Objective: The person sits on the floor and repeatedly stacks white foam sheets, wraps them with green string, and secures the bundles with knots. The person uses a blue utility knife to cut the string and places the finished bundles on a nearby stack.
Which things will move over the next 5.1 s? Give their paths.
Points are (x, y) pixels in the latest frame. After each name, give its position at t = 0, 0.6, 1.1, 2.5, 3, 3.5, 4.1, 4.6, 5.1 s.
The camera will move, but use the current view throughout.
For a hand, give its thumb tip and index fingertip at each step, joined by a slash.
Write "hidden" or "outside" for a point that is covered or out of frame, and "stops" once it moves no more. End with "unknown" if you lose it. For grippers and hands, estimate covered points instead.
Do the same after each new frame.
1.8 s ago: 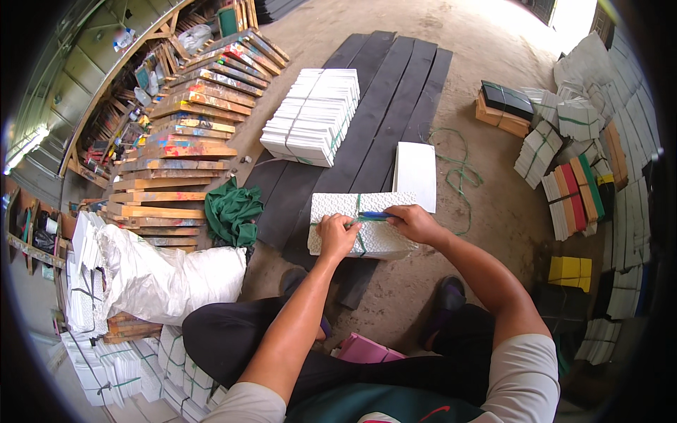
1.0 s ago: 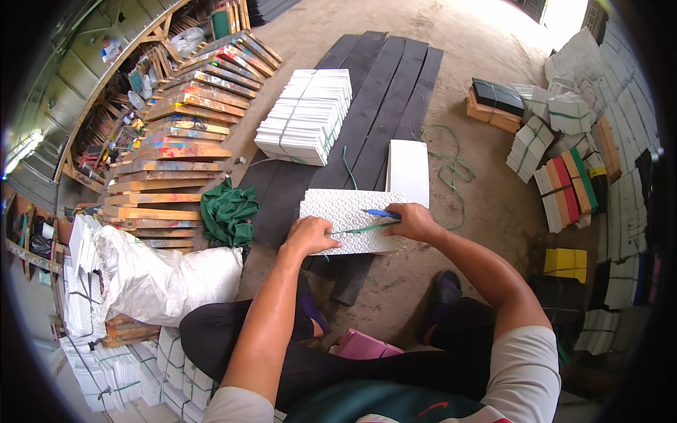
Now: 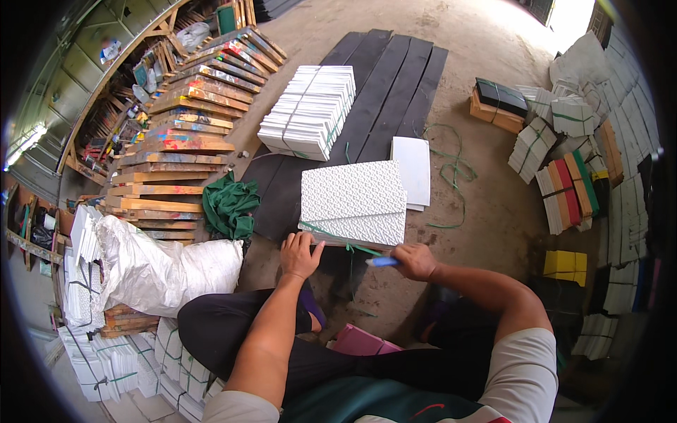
stack of textured white and colored foam sheets: (353, 203) (353, 203) (352, 205) (353, 159) (368, 117) stops
blue utility knife: (384, 261) (391, 267) (417, 238) (429, 246) stops
green string: (349, 246) (345, 280) (353, 234) (353, 234) (353, 234) (353, 234) (340, 220) (384, 181) (386, 227)
left hand: (321, 239)/(311, 243) (295, 272)/(293, 279) (290, 212)/(297, 214) (307, 178)/(320, 176) (332, 147)/(344, 149) (337, 197)/(333, 200) (305, 182)/(316, 188) (248, 201)/(256, 197) (266, 193)/(274, 190)
right hand: (393, 263)/(396, 256) (400, 273)/(405, 265) (416, 235)/(423, 232) (398, 156)/(390, 161) (413, 99)/(412, 102) (362, 195)/(370, 187) (352, 235)/(354, 236) (496, 160)/(500, 165) (499, 190)/(505, 192)

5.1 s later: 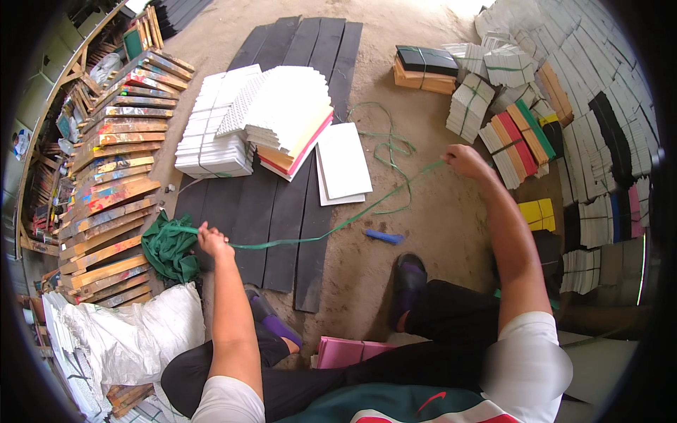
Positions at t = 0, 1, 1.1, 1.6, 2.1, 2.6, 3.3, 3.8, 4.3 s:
green string: (330, 233) (315, 205) (312, 205) (312, 203) (305, 205) (290, 218) (281, 217) stops
left hand: (201, 226)/(208, 220) (238, 213)/(241, 225) (224, 213)/(229, 225) (226, 220)/(224, 225) (352, 208)/(353, 201) (322, 196)/(330, 201) (330, 195)/(328, 193) (329, 199)/(326, 198) (331, 203)/(332, 207)
right hand: (446, 161)/(452, 161) (442, 184)/(447, 191) (447, 179)/(452, 189) (441, 169)/(441, 180) (355, 163)/(360, 168) (337, 203)/(336, 197) (337, 194)/(335, 192) (339, 201)/(338, 196) (343, 208)/(346, 204)

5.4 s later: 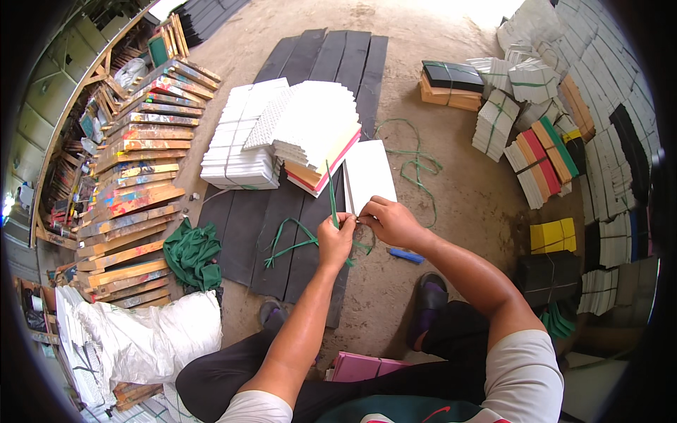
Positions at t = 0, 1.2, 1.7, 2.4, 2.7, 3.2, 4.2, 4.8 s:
green string: (304, 238) (308, 239) (307, 239) (340, 217) (347, 209) (341, 236) (350, 236) (314, 247)
green string: (417, 164) (417, 164) (417, 164) (417, 164) (417, 164) (417, 164) (417, 164) (411, 177)
left hand: (352, 216)/(354, 220) (348, 213)/(355, 217) (345, 211)/(350, 218) (318, 206)/(326, 213) (324, 209)/(327, 212) (325, 222)/(302, 215) (325, 229)/(328, 230) (337, 233)/(343, 233)
right hand: (364, 219)/(367, 215) (364, 206)/(366, 209) (357, 217)/(359, 217) (364, 226)/(373, 225) (394, 171)/(396, 194) (357, 223)/(366, 232) (409, 224)/(411, 214) (369, 234)/(372, 233)

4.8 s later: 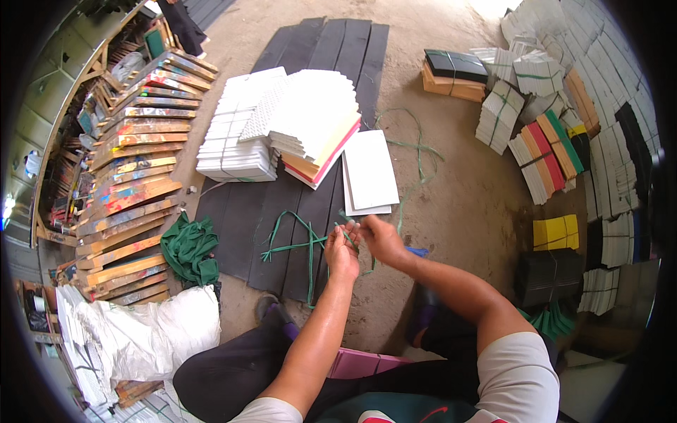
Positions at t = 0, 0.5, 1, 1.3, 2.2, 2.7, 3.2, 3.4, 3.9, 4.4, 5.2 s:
green string: (313, 240) (304, 242) (301, 243) (302, 244) (302, 243) (303, 241) (282, 236) (282, 235) (296, 245) stops
green string: (415, 169) (424, 181) (426, 175) (428, 174) (427, 172) (428, 173) (426, 174) (427, 173) (426, 172) (426, 163) (424, 163)
left hand: (337, 226)/(343, 226) (324, 222)/(332, 221) (336, 215)/(342, 219) (341, 216)/(344, 223) (344, 212)/(350, 219) (340, 211)/(351, 225) (342, 246)/(343, 247) (343, 238)/(343, 239) (336, 216)/(340, 212) (335, 219)/(339, 214) (332, 219)/(338, 221)
right hand: (370, 227)/(373, 227) (344, 242)/(347, 234) (344, 218)/(346, 210) (345, 217)/(346, 214) (348, 211)/(347, 210) (353, 217)/(354, 213) (340, 245)/(342, 238) (339, 241)/(342, 235) (345, 209)/(352, 212) (341, 210)/(340, 218) (341, 219)/(341, 220)

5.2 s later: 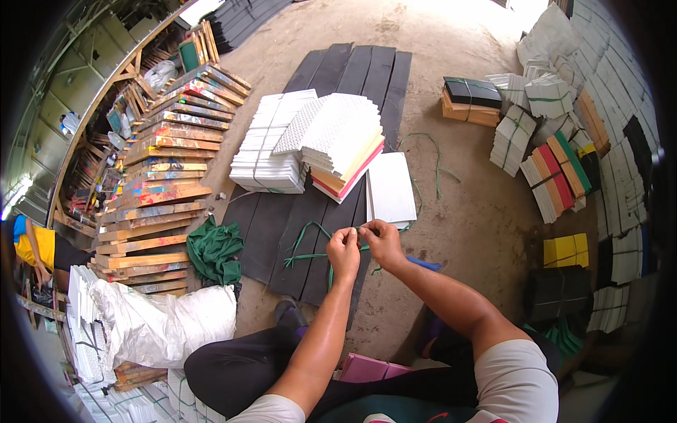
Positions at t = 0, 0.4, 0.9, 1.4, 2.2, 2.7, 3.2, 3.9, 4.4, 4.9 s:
green string: (318, 251) (318, 250) (317, 251) (310, 255) (311, 254) (329, 262) (332, 184) (299, 256) (347, 224) (342, 234)
green string: (437, 180) (435, 176) (434, 176) (434, 177) (432, 178) (418, 216) (484, 193) (476, 192) (450, 176) (488, 207)
left hand: (353, 229)/(359, 231) (358, 228)/(361, 228) (355, 225)/(359, 224) (345, 223)/(346, 226) (367, 222)/(370, 236) (415, 249)/(408, 232) (250, 199)/(246, 209) (341, 218)/(334, 216) (170, 215)/(164, 218) (269, 207)/(257, 212)
right hand: (361, 229)/(361, 230) (366, 225)/(364, 229) (362, 223)/(360, 228) (373, 229)/(375, 226) (378, 221)/(380, 214) (413, 146)/(412, 159) (574, 148)/(574, 140) (353, 257)/(351, 230) (548, 213)/(552, 214) (560, 212)/(564, 208)

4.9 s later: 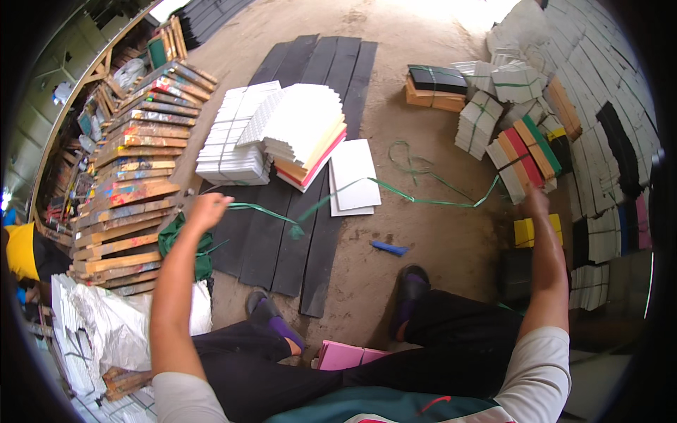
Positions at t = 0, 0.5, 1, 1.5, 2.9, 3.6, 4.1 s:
green string: (296, 223) (307, 232) (267, 234) (266, 259) stops
green string: (444, 190) (415, 195) (421, 211) (433, 185) stops
thin stack of smooth white foam sheets: (354, 177) (354, 177) (354, 177) (354, 177) (345, 178) (325, 197) (289, 269)
left hand: (225, 203)/(214, 209) (299, 233)/(293, 234) (189, 256)/(180, 266) (245, 257)/(235, 244) (328, 208)/(322, 213) (298, 217)/(303, 221) (282, 265)/(274, 267)
right hand: (519, 192)/(523, 188) (320, 239)/(324, 232) (394, 194)/(398, 197) (375, 215)/(386, 205) (353, 197)/(360, 199) (347, 233)/(353, 211) (299, 258)/(309, 246)

